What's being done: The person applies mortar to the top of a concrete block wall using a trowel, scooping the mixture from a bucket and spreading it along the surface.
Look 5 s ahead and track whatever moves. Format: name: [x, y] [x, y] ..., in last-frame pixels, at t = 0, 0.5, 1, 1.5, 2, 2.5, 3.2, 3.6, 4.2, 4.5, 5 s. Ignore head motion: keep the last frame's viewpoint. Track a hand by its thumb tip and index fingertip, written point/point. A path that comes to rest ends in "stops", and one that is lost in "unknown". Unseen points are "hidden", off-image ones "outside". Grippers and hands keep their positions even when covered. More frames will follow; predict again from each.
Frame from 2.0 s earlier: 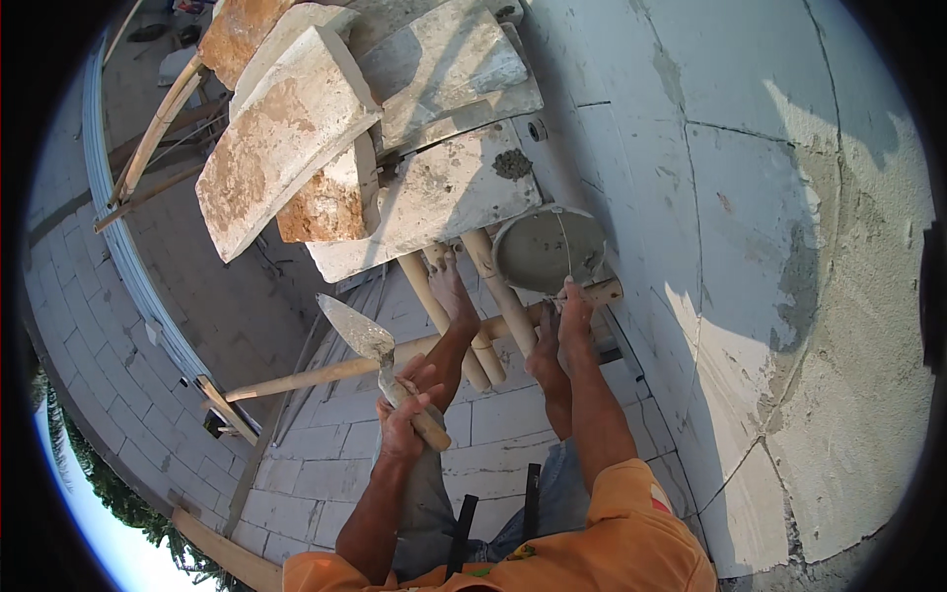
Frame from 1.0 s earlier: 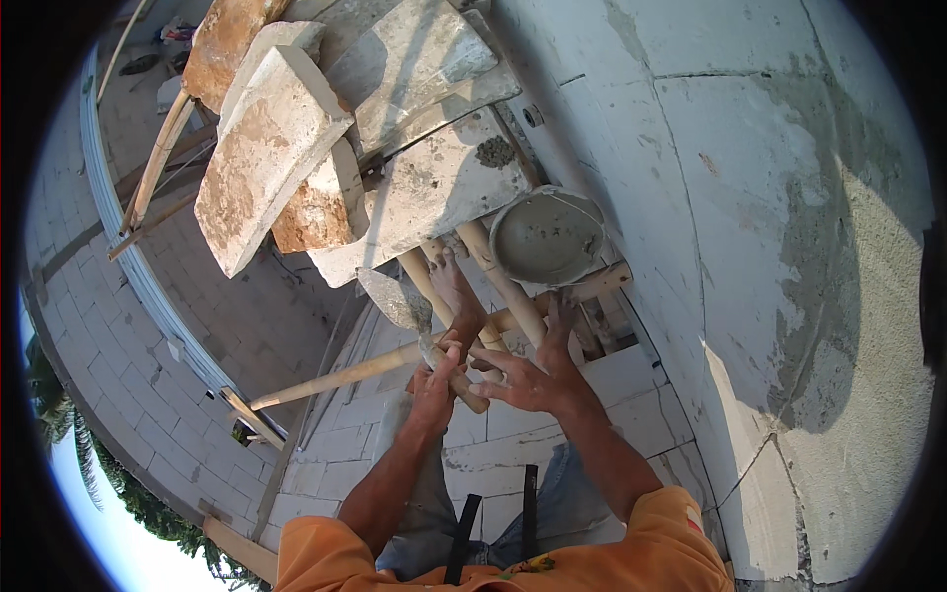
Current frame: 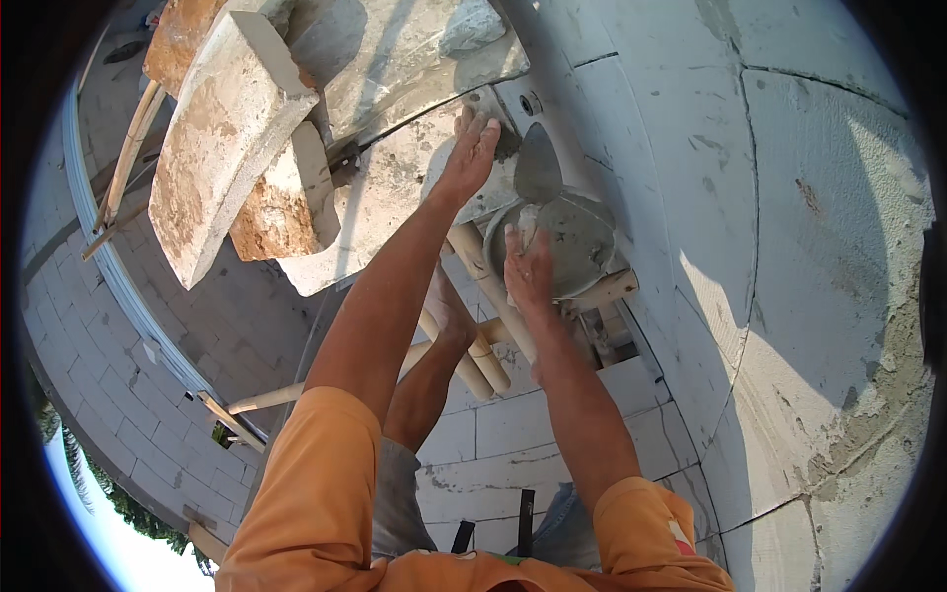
pointed steel trowel with wooden handle: [533, 195] [496, 198] [513, 268] outside hidden hidden hidden hidden hidden hidden hidden
left hand: [504, 126]/[489, 110] [500, 144]/[489, 123] [367, 187]/[381, 167] unknown
right hand: [511, 230]/[529, 236] [472, 238]/[492, 238] [517, 322]/[531, 306] outside unknown

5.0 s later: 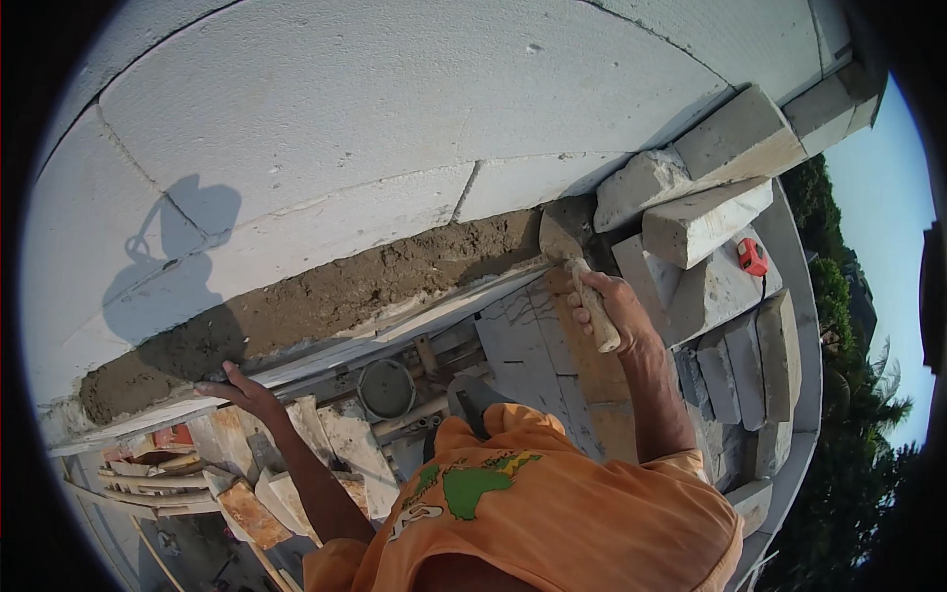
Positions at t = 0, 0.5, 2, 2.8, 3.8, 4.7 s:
pointed steel trowel with wooden handle: [573, 262] [587, 256] [399, 375] [398, 379] [361, 406] [289, 448]
long white block with tan stains: [284, 502] [284, 502] [284, 502] [284, 502] [314, 512] [316, 505]
left hand: [225, 364]/[199, 384] [224, 366]/[199, 384] [422, 464]/[416, 474] [424, 462]/[421, 477] [367, 554]/[387, 548] [354, 560]/[354, 560]
right hand: [588, 274]/[577, 286] [598, 276]/[587, 286] [422, 380]/[419, 366] [412, 382]/[410, 371] [378, 417]/[377, 409] [301, 460]/[298, 454]

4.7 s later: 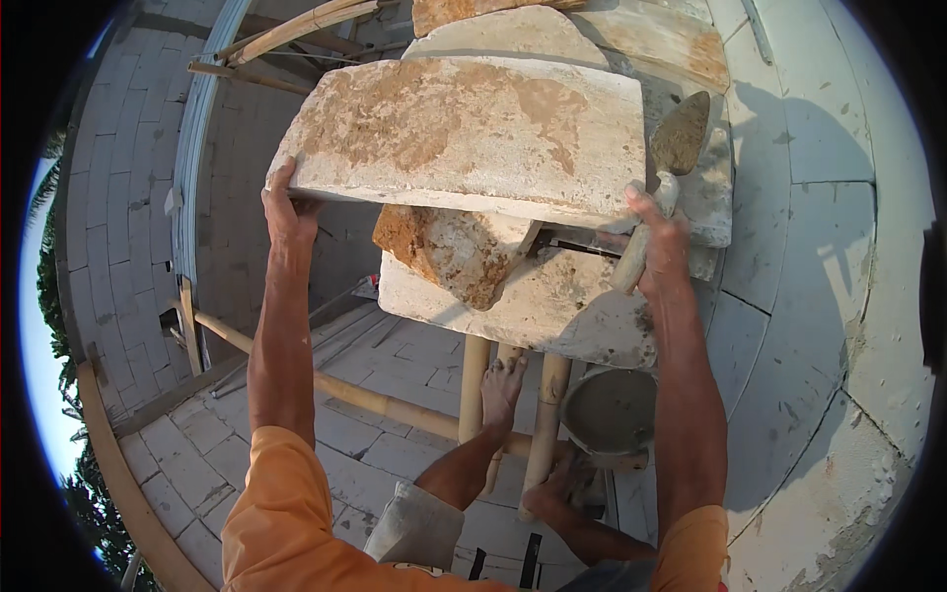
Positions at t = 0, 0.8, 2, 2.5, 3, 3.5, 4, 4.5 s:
pointed steel trowel with wooden handle: [669, 175] [722, 190] [725, 88] [719, 338] [636, 443] [607, 433] [627, 478] outside
long white block with tan stains: [466, 136] [540, 103] [399, 65] stops
short broken block with orange stains: [451, 249] [451, 249] [570, 89] [570, 71] stops
left hand: [285, 161]/[293, 153] [372, 138]/[364, 141] [492, 73]/[476, 46] [449, 259]/[408, 198] [483, 522]/[482, 478] [506, 513]/[507, 471] [518, 483]/[519, 447] unknown
right hand: [626, 186]/[630, 178] [668, 202]/[688, 197] [672, 117]/[672, 102] [679, 373]/[694, 369] [618, 474]/[632, 466] [597, 458]/[609, 447] [614, 510]/[631, 490] outside

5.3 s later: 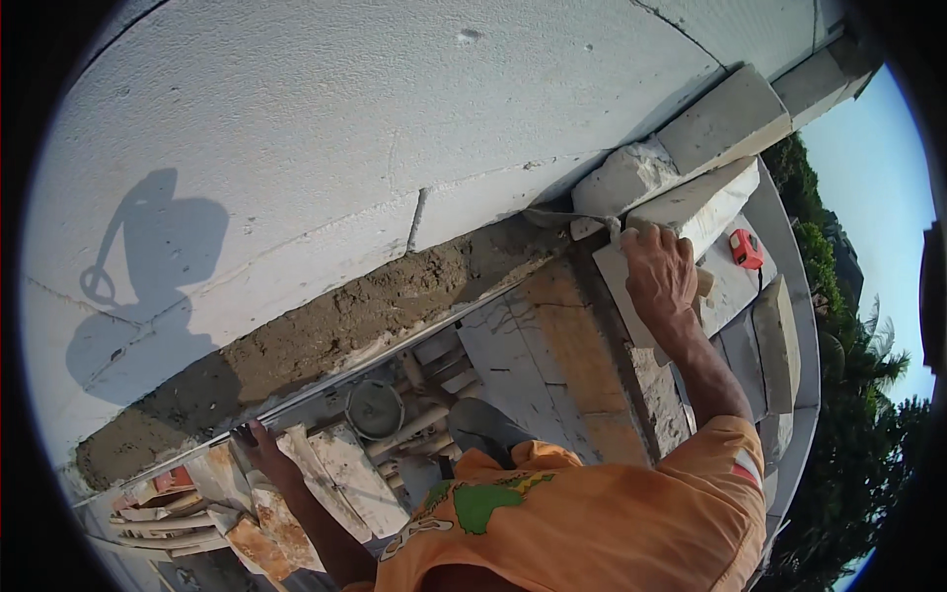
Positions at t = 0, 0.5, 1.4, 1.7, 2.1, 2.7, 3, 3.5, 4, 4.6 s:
pointed steel trowel with wooden handle: [595, 222] [590, 229] [560, 271] [526, 288] [477, 319] [395, 433] [388, 407] [375, 394] [385, 411] [385, 418]
left hand: [251, 424]/[234, 426] [251, 423]/[234, 425] [252, 423]/[235, 426] [253, 421]/[234, 423] [255, 419]/[234, 419] [315, 481]/[307, 485] [404, 489]/[396, 500] [424, 486]/[410, 500] [428, 490]/[412, 502] [416, 488]/[406, 498]
right hand: [637, 258]/[634, 241] [626, 279]/[627, 258] [577, 294]/[576, 280] [548, 342]/[526, 313] [487, 368]/[486, 343] [435, 451]/[427, 427] [407, 409]/[403, 398] [385, 396]/[382, 392] [395, 408]/[393, 399] [401, 418]/[393, 409]

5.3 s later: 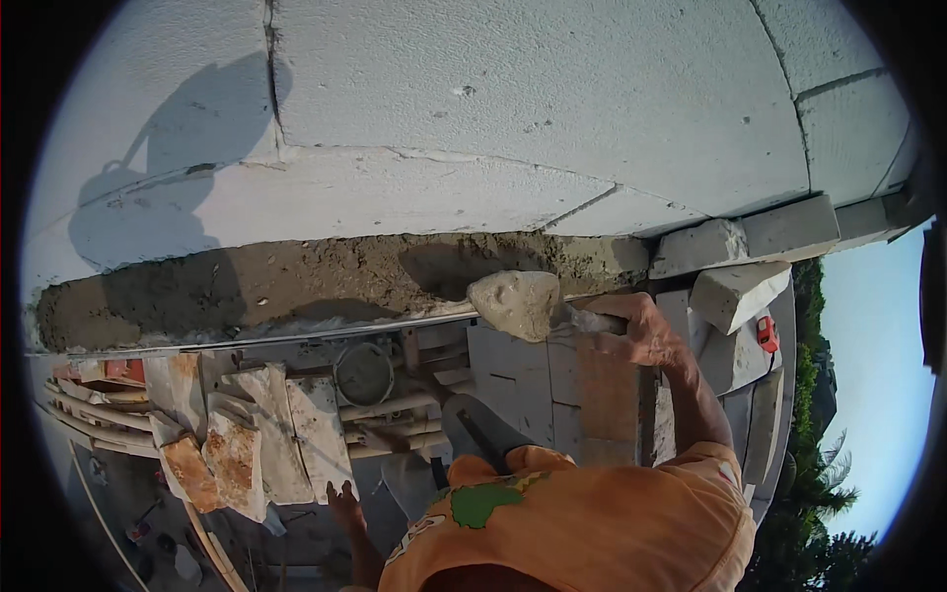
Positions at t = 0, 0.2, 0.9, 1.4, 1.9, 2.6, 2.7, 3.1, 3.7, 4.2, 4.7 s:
pointed steel trowel with wooden handle: [547, 311] [587, 247] [600, 250] [579, 282] [599, 288] [548, 316] [528, 317] [455, 327] [383, 392] [369, 365] [374, 379]
left hand: [344, 486]/[325, 484] [349, 487]/[330, 483] [333, 498]/[314, 496] [338, 492]/[318, 488] [331, 490]/[310, 483] [339, 501]/[319, 498] [337, 504]/[318, 501] [343, 496]/[325, 495] [394, 468]/[378, 473] [406, 468]/[386, 475] [407, 472]/[388, 478]
right hand: [589, 341]/[583, 309] [619, 301]/[621, 269] [630, 300]/[636, 281] [600, 312]/[605, 294] [617, 315]/[621, 297] [547, 351]/[554, 346] [528, 362]/[539, 346] [467, 374]/[482, 362] [404, 400]/[402, 384] [382, 368]/[381, 364] [385, 388]/[384, 379]

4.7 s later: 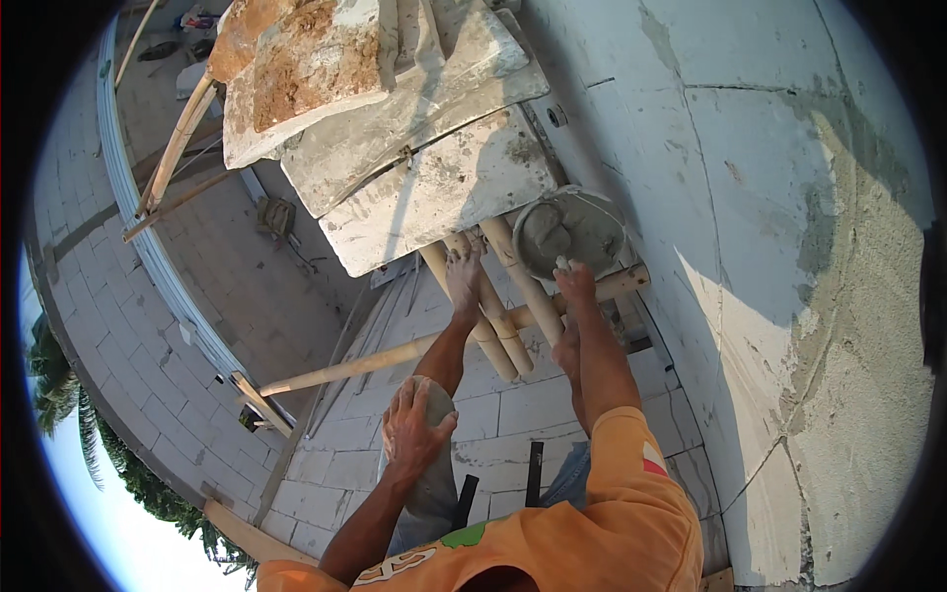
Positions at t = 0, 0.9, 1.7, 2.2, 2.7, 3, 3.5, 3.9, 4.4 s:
pointed steel trowel with wooden handle: [556, 252] [597, 346] hidden hidden hidden hidden hidden hidden hidden
left hand: [453, 421]/[424, 385] [453, 406]/[432, 372] [408, 400]/[375, 353] [381, 400]/[348, 357] [381, 400]/[351, 352] [383, 394]/[356, 346] [387, 393]/[361, 336] [379, 378]/[354, 319] [355, 377]/[328, 322]
right hand: [549, 274]/[561, 266] [610, 378]/[624, 354] unknown

